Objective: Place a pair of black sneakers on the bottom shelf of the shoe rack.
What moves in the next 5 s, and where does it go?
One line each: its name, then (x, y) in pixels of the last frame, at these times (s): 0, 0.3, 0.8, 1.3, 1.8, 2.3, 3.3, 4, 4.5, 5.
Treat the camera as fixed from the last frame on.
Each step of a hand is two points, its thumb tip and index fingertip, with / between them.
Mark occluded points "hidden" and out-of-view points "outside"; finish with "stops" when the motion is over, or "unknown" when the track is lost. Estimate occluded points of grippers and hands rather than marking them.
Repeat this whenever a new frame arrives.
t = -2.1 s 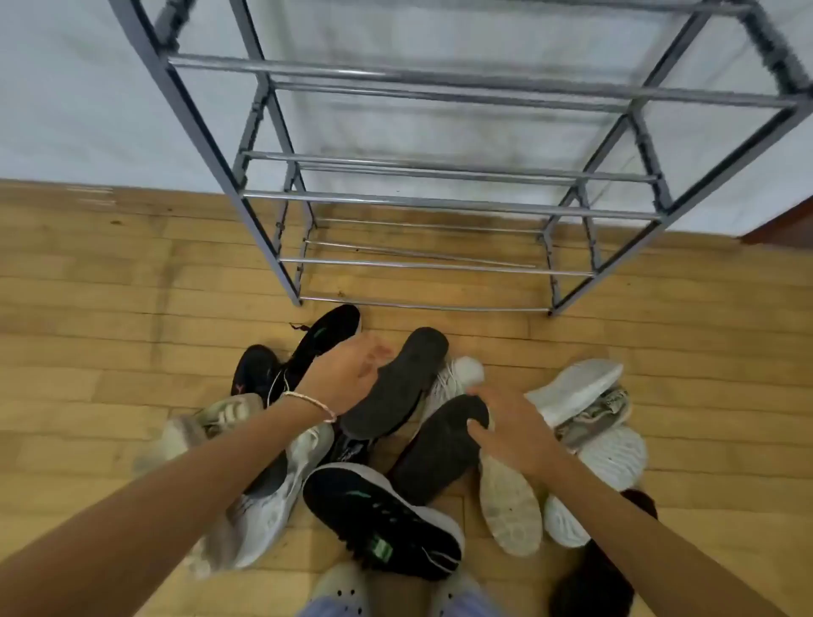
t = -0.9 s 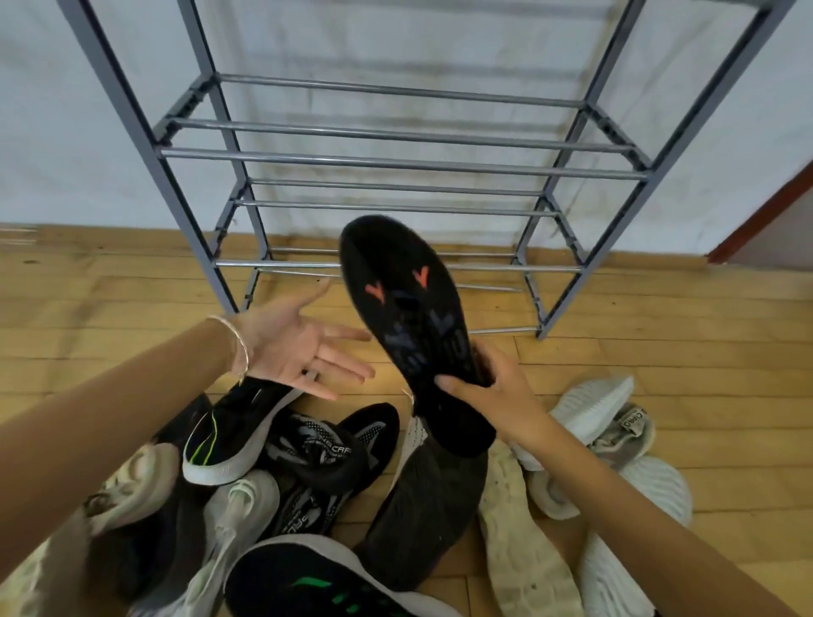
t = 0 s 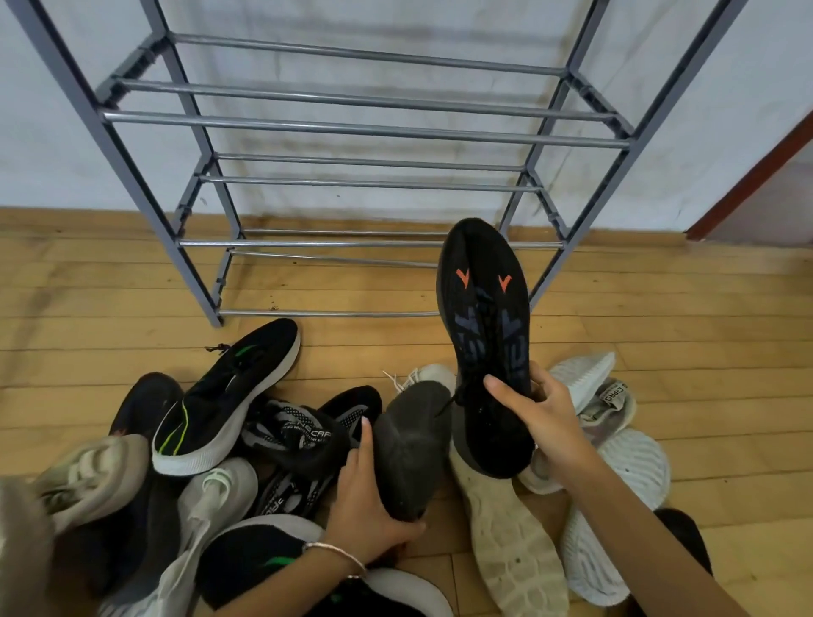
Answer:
black sneaker with orange marks: (486, 346) (504, 349) (457, 378) (460, 387) (472, 398) (466, 404) (358, 446) (345, 458) (356, 457) (380, 416)
black sneaker with orange marks: (142, 481) (142, 481) (142, 481) (142, 481) (142, 481) (142, 481) (134, 486) (137, 486) (137, 453) (187, 385)
black and red sneaker: (412, 452) (363, 417) (348, 416) (366, 410) (389, 442) (357, 424) stops
left hand: (433, 520)/(359, 412) (383, 492)/(363, 394) (324, 402)/(357, 380) (367, 397)/(360, 377) (393, 404)/(375, 383) (373, 409)/(355, 363) (121, 514)/(112, 505) (164, 508)/(126, 525) (171, 495)/(111, 477) (220, 448)/(185, 399)
right hand: (487, 379)/(491, 360) (506, 387)/(507, 362) (460, 410)/(460, 390) (462, 418)/(464, 401) (474, 430)/(475, 410) (469, 437)/(471, 413) (356, 479)/(362, 457) (340, 490)/(347, 466) (354, 491)/(359, 462) (370, 454)/(382, 425)

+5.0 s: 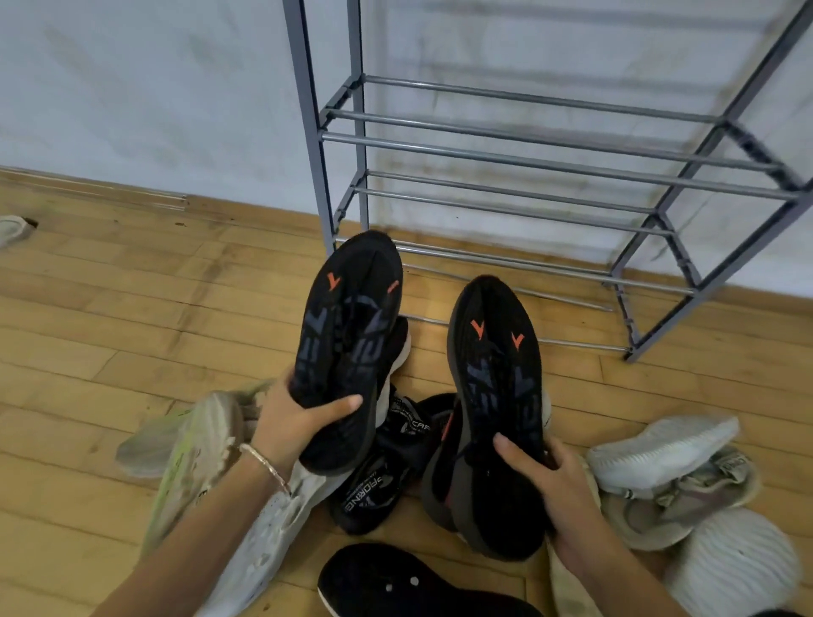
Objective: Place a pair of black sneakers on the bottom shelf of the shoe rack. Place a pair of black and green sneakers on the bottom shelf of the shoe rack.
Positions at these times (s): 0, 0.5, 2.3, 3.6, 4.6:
black sneaker with orange marks: (499, 413) (494, 395) (510, 271) (449, 196) (449, 209)
black sneaker with orange marks: (346, 350) (414, 383) (428, 261) (395, 199) (391, 206)
black and green sneaker: (396, 350) (396, 350) (396, 350) (396, 350) (373, 370)
left hand: (366, 406)/(336, 362) (438, 434)/(402, 397) (451, 326)/(437, 255) (414, 250)/(399, 219) (390, 377)/(342, 377)
right hand: (492, 443)/(496, 424) (490, 413)/(498, 405) (496, 360)/(525, 287) (417, 239)/(444, 207) (483, 364)/(475, 340)

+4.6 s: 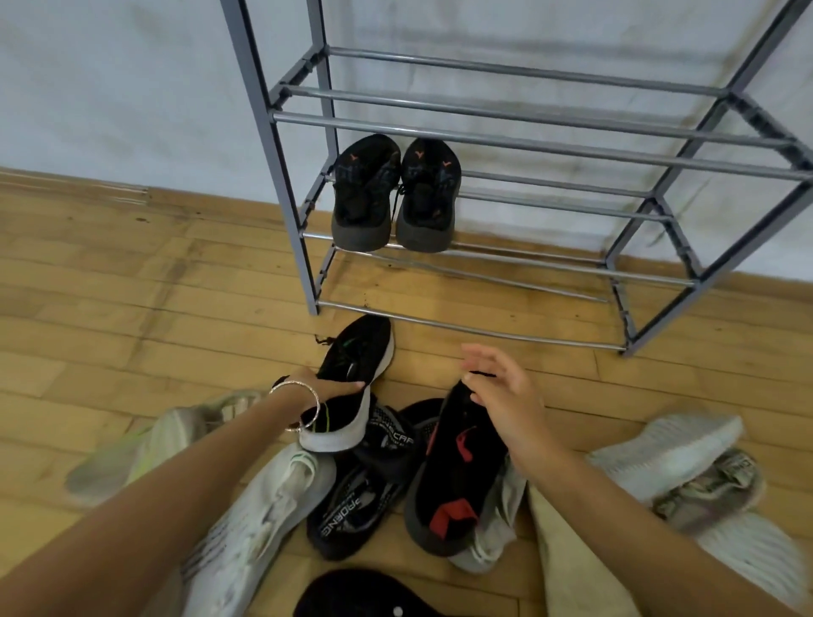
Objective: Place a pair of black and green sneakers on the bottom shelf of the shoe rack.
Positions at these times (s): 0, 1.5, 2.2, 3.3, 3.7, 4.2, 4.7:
black and green sneaker: (348, 379) (344, 433) (350, 431) (373, 427) (396, 450) (394, 453) (437, 434)
black and green sneaker: (362, 595) outside outside (498, 459) (483, 462) (485, 465) (545, 445)
left hand: (369, 385)/(318, 385) (355, 464)/(324, 425) (360, 461)/(327, 420) (386, 455)/(348, 415) (413, 461)/(368, 432) (391, 545)/(402, 487) (433, 498)/(453, 482)
right hand: (467, 374)/(457, 347) outside/(379, 589) outside/(388, 591) (502, 472)/(498, 432) (481, 435)/(510, 409) (443, 557)/(464, 471) (524, 518)/(516, 485)

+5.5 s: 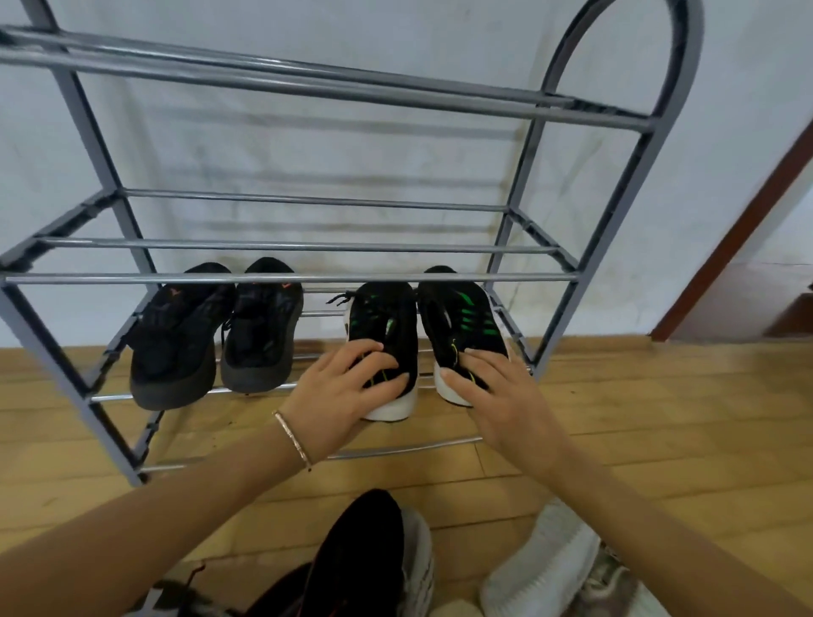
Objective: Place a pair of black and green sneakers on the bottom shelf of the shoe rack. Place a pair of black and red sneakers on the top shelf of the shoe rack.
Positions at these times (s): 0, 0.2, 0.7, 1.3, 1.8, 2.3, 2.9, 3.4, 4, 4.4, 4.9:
black and red sneaker: (358, 560) (358, 560) (358, 560) (358, 560) (358, 560) (358, 560) outside outside outside outside outside
black and green sneaker: (382, 346) (372, 325) (377, 319) (407, 324) (405, 326) (411, 336) stops
black and green sneaker: (460, 331) (451, 323) (450, 318) (479, 323) (481, 323) (484, 330) stops
left hand: (378, 396)/(404, 372) (375, 371)/(391, 342) (398, 380)/(396, 346) (414, 382)/(428, 346) (413, 397)/(424, 339) (388, 527)/(396, 449) outside outside outside outside outside
right hand: (472, 389)/(448, 366) (462, 374)/(440, 353) (458, 384)/(440, 350) (487, 385)/(469, 353) (477, 391)/(478, 354) (458, 466)/(459, 417) outside outside outside outside outside

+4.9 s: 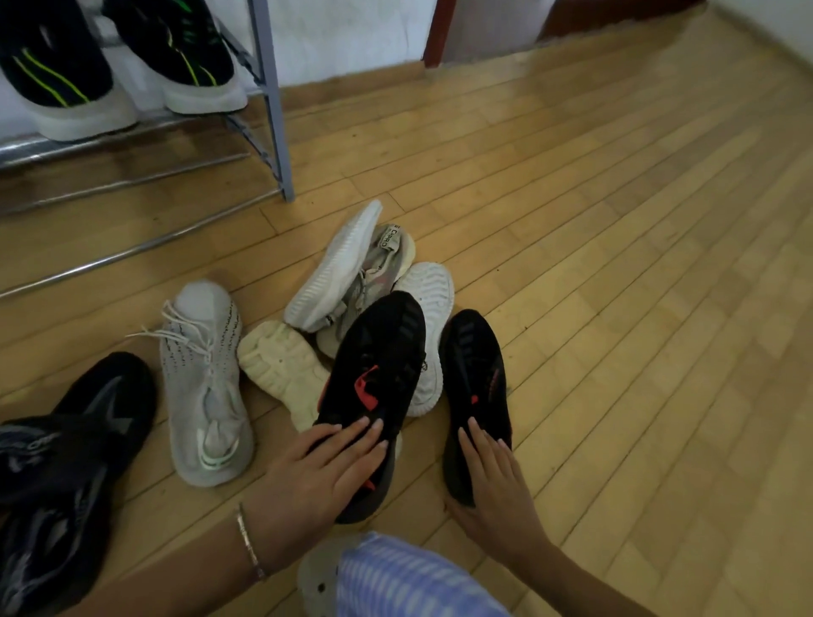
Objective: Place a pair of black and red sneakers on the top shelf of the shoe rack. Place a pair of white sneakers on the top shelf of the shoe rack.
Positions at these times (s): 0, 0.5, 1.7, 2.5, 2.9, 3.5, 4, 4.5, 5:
black and red sneaker: (372, 401) (367, 408) (62, 225) outside outside outside outside hidden hidden
black and red sneaker: (475, 405) (474, 403) (289, 183) outside outside outside outside hidden hidden
left hand: (358, 461)/(374, 441) (352, 462)/(371, 444) (85, 439)/(63, 278) outside outside (31, 1)/outside (17, 212)/outside (205, 393)/(205, 348) (230, 401)/(165, 371)
right hand: (445, 502)/(461, 436) (457, 537)/(461, 445) (321, 364)/(286, 219) outside outside outside (144, 146)/(106, 46) (235, 340)/(216, 287) (250, 410)/(234, 372)

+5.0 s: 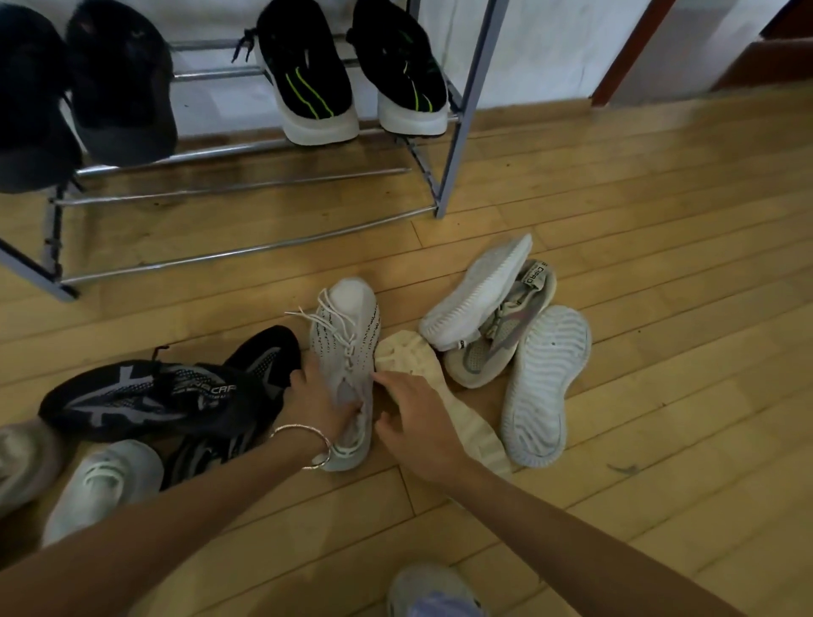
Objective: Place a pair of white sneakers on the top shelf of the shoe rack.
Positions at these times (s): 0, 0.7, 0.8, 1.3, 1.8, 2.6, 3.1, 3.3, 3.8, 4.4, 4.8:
white perforated sneaker with loose laces: (343, 371) (339, 360) (342, 354) (381, 367) (383, 369) (384, 375) (381, 380) (377, 380) (375, 376) (363, 371) (350, 363)
white sneaker with ribbed sole: (545, 384) (545, 384) (544, 385) (547, 384) (588, 377) (557, 389) (563, 384) (582, 399) stops
white sneaker with ribbed sole: (476, 291) (476, 291) (476, 291) (476, 291) (476, 291) (476, 291) (476, 291) (476, 291) (476, 291) (469, 266) (449, 294)
left hand: (360, 396)/(312, 352) (334, 360)/(322, 348) (340, 353)/(325, 340) (379, 365)/(366, 345) (380, 365)/(366, 345) (379, 375)/(364, 354) (379, 379)/(362, 358) (374, 379)/(358, 358) (372, 376)/(356, 355) (360, 371)/(343, 353) (347, 365)/(332, 348)
right hand: (382, 412)/(374, 371) (523, 332)/(536, 332) (546, 348)/(571, 353) (546, 370)/(560, 387) (568, 353)/(592, 353) (539, 425)/(569, 404) (531, 406)/(546, 403) (555, 416)/(565, 418) (559, 380)/(593, 382) (439, 307)/(477, 272) (439, 367)/(437, 317)

